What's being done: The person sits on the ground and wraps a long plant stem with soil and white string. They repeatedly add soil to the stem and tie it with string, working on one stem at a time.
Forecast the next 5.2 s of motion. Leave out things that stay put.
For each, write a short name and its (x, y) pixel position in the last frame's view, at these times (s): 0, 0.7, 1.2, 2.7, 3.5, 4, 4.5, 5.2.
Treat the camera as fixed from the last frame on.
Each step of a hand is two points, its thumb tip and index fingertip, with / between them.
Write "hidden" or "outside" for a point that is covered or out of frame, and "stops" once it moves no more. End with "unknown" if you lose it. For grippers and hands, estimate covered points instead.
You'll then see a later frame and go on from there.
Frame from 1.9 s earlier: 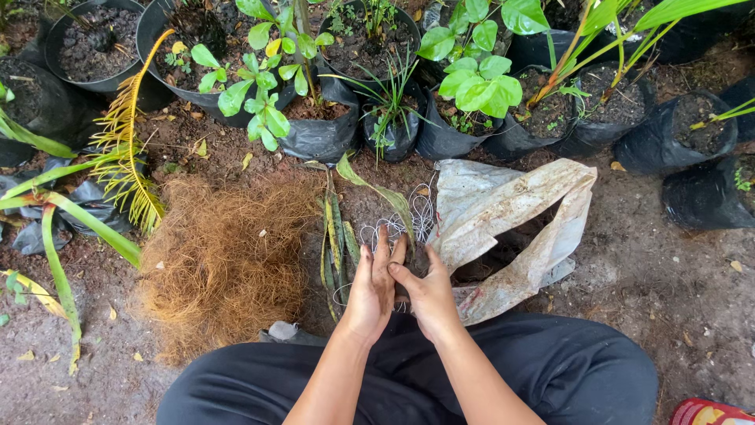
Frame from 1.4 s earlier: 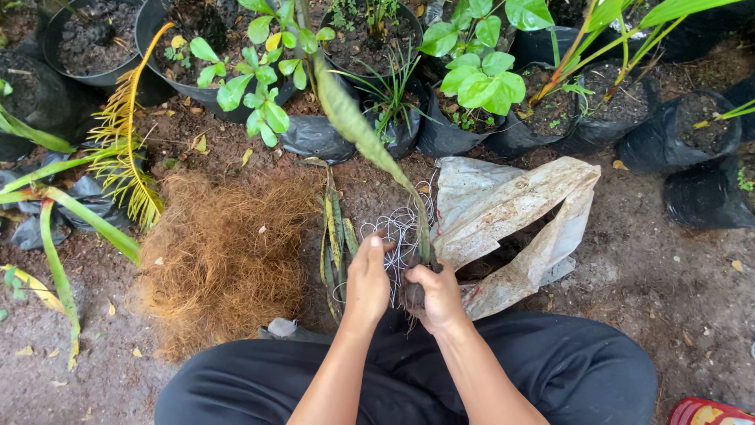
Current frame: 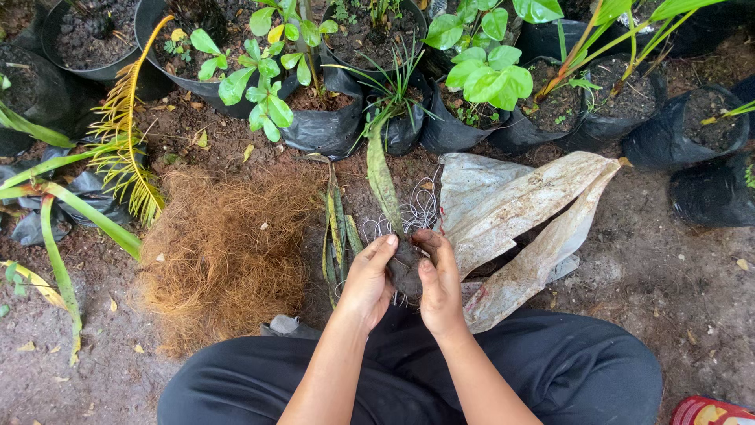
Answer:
left hand: (390, 237)/(404, 236) (394, 244)/(406, 256) (380, 253)/(394, 241) (370, 239)/(391, 237) (394, 246)/(411, 252) (378, 241)/(395, 228) (370, 235)/(383, 226) (413, 260)/(415, 267)
right hand: (422, 261)/(419, 231) (405, 269)/(411, 240) (396, 278)/(401, 259) (396, 274)/(399, 264) (420, 266)/(420, 249) (392, 266)/(407, 230) (432, 264)/(422, 263) (424, 260)/(435, 235)

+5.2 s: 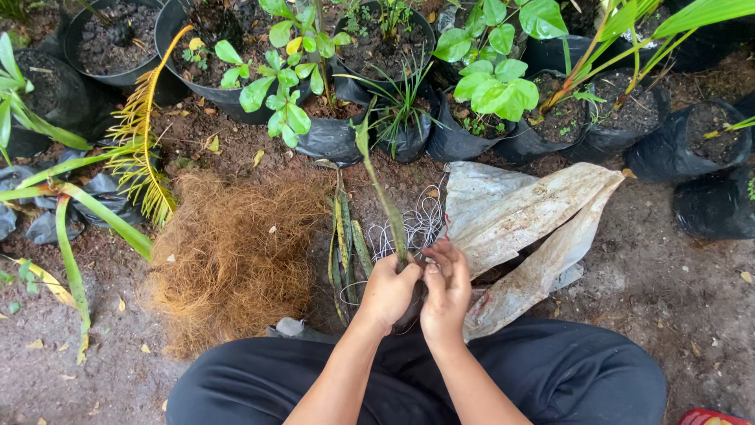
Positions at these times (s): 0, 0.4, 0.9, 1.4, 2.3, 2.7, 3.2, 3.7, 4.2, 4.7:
left hand: (419, 266)/(420, 273) (399, 247)/(397, 235) (379, 243)/(386, 236) (397, 246)/(429, 253) (398, 251)/(387, 228) (395, 240)/(397, 231) (388, 240)/(400, 237) (384, 240)/(398, 242) (385, 239)/(398, 237) (389, 244)/(393, 235)
right hand: (430, 266)/(440, 241) (412, 261)/(406, 245) (414, 265)/(404, 270) (432, 266)/(437, 242) (421, 283)/(411, 238) (399, 291)/(399, 250) (396, 298)/(399, 251) (399, 294)/(396, 251) (405, 286)/(399, 254) (408, 283)/(399, 257)

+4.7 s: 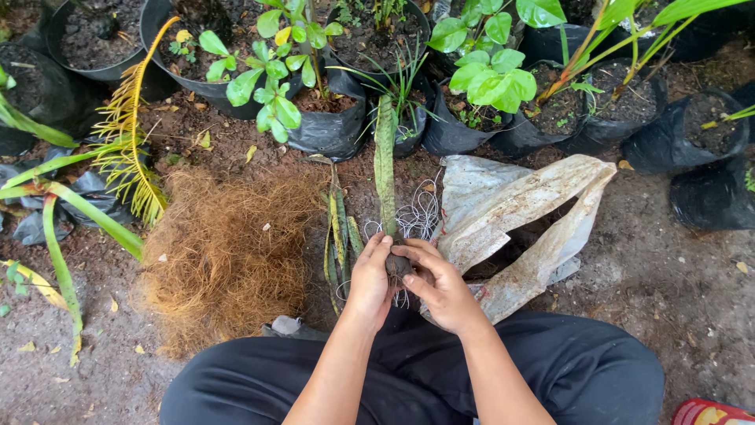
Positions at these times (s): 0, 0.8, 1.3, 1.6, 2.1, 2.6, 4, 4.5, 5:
long green leaf cutting with soil ball: (387, 210) (380, 213) (379, 214) (374, 214) (379, 220) (386, 215) (399, 218) (392, 215) (405, 217)
left hand: (386, 240)/(390, 231) (376, 238)/(392, 231) (381, 235)/(397, 235) (373, 230)/(394, 237) (394, 238)/(401, 250) (369, 234)/(393, 232) (391, 239)/(413, 250) (380, 245)/(397, 241) (366, 236)/(355, 215)
right hand: (406, 279)/(396, 253) (390, 288)/(394, 246) (392, 290)/(402, 237) (406, 290)/(411, 234) (418, 266)/(422, 242) (391, 276)/(405, 235) (423, 260)/(439, 235) (398, 262)/(403, 240) (417, 254)/(397, 254)

